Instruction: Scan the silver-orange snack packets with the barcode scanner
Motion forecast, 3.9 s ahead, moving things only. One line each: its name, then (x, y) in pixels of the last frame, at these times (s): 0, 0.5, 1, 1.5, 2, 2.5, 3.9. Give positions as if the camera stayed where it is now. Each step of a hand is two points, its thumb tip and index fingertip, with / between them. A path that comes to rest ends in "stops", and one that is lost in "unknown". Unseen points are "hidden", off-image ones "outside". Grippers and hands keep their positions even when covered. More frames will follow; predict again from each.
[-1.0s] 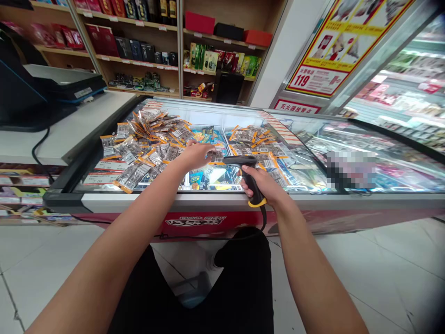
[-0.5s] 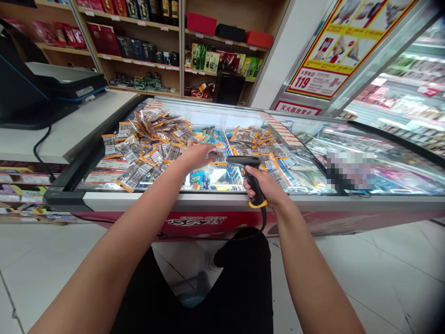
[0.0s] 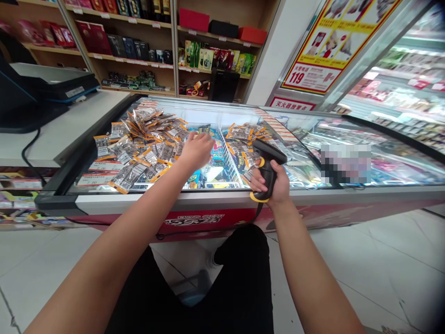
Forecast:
black and yellow barcode scanner: (268, 167) (260, 166) (252, 169) (251, 170) (275, 162) (274, 162) (255, 168)
silver-orange snack packet: hidden (231, 154) (218, 152) (216, 150) (206, 134) hidden hidden
silver-orange snack packet: hidden hidden hidden hidden hidden (247, 173) (224, 159)
left hand: (210, 152)/(214, 148) (228, 164)/(230, 157) (218, 157)/(220, 148) (215, 158)/(216, 149) (213, 154)/(218, 146) (241, 184)/(241, 172) (224, 163)/(216, 150)
right hand: (268, 160)/(258, 166) (258, 157)/(250, 165) (247, 158)/(243, 169) (246, 158)/(243, 170) (277, 153)/(267, 160) (278, 154)/(269, 160) (249, 158)/(247, 167)

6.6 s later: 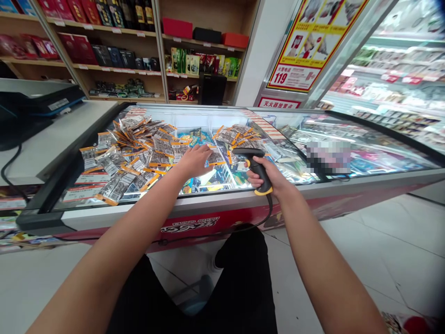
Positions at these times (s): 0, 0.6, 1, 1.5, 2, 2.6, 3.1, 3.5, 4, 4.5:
black and yellow barcode scanner: (257, 166) (252, 168) (253, 169) (252, 169) (254, 167) (266, 159) (264, 161) (256, 167) (255, 165) (271, 133)
silver-orange snack packet: (213, 158) (212, 157) (212, 156) (211, 156) (205, 153) hidden hidden hidden hidden hidden
silver-orange snack packet: hidden hidden hidden hidden hidden (237, 157) (221, 164) (214, 155) (210, 153) (210, 144)
left hand: (214, 166)/(213, 153) (212, 167)/(213, 152) (211, 166)/(212, 151) (210, 166)/(211, 152) (208, 163)/(208, 149) (229, 176)/(237, 159) (221, 172)/(225, 161) (212, 162)/(216, 152) (211, 161)/(211, 151) (221, 158)/(221, 144)
right hand: (250, 158)/(251, 167) (246, 162)/(245, 172) (245, 162)/(245, 172) (243, 161)/(245, 171) (248, 158)/(249, 166) (266, 151)/(261, 157) (262, 152)/(257, 160) (249, 157)/(248, 167) (251, 157)/(248, 166) (274, 126)/(267, 129)

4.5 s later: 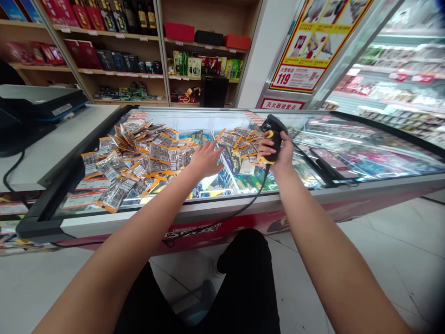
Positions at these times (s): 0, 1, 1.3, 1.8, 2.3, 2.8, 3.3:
black and yellow barcode scanner: (274, 137) (235, 145) (236, 146) (248, 136) (250, 137) (239, 147) (260, 134)
silver-orange snack packet: hidden hidden hidden hidden (225, 151) (213, 144) (197, 136)
left hand: (222, 163)/(223, 148) (207, 153)/(208, 146) (205, 154)/(209, 146) (204, 149)/(200, 140) (233, 159)/(231, 149) (217, 154)/(213, 150) (209, 147)/(202, 142)
right hand: (277, 131)/(270, 133) (227, 137)/(229, 147) (229, 139)/(231, 151) (244, 124)/(242, 135) (245, 124)/(245, 135) (232, 140)/(235, 149) (259, 118)/(257, 129)

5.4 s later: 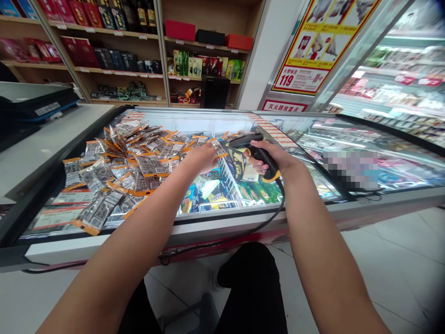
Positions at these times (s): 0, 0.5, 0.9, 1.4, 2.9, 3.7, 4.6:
black and yellow barcode scanner: (257, 151) (269, 136) (257, 142) (245, 152) (250, 154) (269, 141) (262, 143)
silver-orange snack packet: (218, 148) (203, 145) hidden hidden hidden hidden hidden
silver-orange snack packet: hidden (234, 141) (221, 142) (204, 141) hidden hidden hidden
silver-orange snack packet: hidden hidden hidden hidden hidden (242, 144) (217, 150)
left hand: (216, 158)/(213, 158) (241, 158)/(235, 143) (236, 157)/(230, 145) (216, 160)/(213, 148) (216, 159)/(220, 146) (239, 158)/(241, 146) (228, 164)/(224, 154)
right hand: (249, 143)/(250, 153) (271, 117)/(265, 133) (252, 129)/(253, 140) (236, 143)/(239, 154) (241, 146)/(245, 156) (268, 128)/(266, 138) (257, 130)/(257, 140)

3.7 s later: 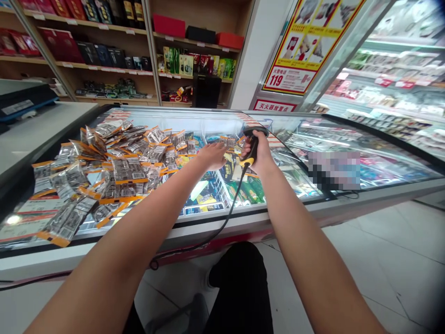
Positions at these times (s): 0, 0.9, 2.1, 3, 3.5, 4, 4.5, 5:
black and yellow barcode scanner: (253, 142) (245, 146) (235, 151) (277, 138) (274, 137) (243, 159) (245, 158) (252, 159)
silver-orange snack packet: (228, 145) (203, 151) (213, 151) hidden hidden hidden hidden hidden
silver-orange snack packet: hidden hidden hidden (235, 150) (231, 158) (209, 152) stops
left hand: (225, 158)/(228, 146) (213, 165)/(210, 155) (222, 172)/(219, 161) (231, 168)/(232, 155) (235, 176)/(231, 161) (211, 172)/(209, 156) stops
right hand: (252, 128)/(250, 138) (240, 131)/(241, 140) (229, 142)/(235, 150) (284, 126)/(279, 129) (257, 128)/(252, 136) (232, 150)/(236, 160) (233, 149)/(237, 156) (237, 146)/(240, 155)

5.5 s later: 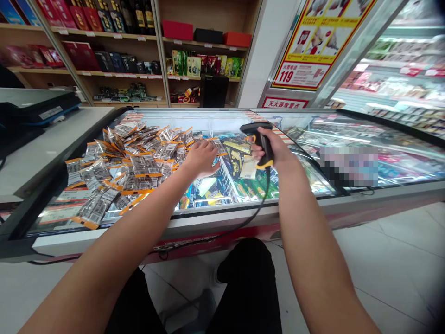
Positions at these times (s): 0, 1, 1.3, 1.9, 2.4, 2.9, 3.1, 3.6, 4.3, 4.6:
black and yellow barcode scanner: (262, 139) (260, 143) (252, 151) (249, 152) (227, 157) (227, 157) (227, 157) (227, 157) (227, 157) (230, 154)
pile of silver-orange snack packets: (129, 167) (129, 167) (129, 167) (129, 167) (129, 167) (129, 167) (129, 167) (139, 165) (132, 170) (124, 173)
silver-orange snack packet: hidden (223, 149) (215, 145) (208, 142) hidden hidden hidden hidden hidden hidden
left hand: (221, 162)/(216, 152) (225, 156)/(226, 149) (216, 153)/(219, 147) (215, 154)/(216, 147) (207, 152)/(196, 113) (95, 173)/(111, 161) outside/(65, 207) (92, 146)/(85, 137) (86, 154)/(80, 144) (65, 169)/(73, 158)
right hand: (256, 128)/(255, 138) (252, 134)/(251, 142) (243, 144)/(245, 152) (241, 141)/(242, 152) (232, 146)/(252, 128) (186, 162)/(180, 159) (243, 132)/(215, 183) (188, 134)/(195, 130) (159, 147)/(172, 130) (226, 154)/(241, 142)

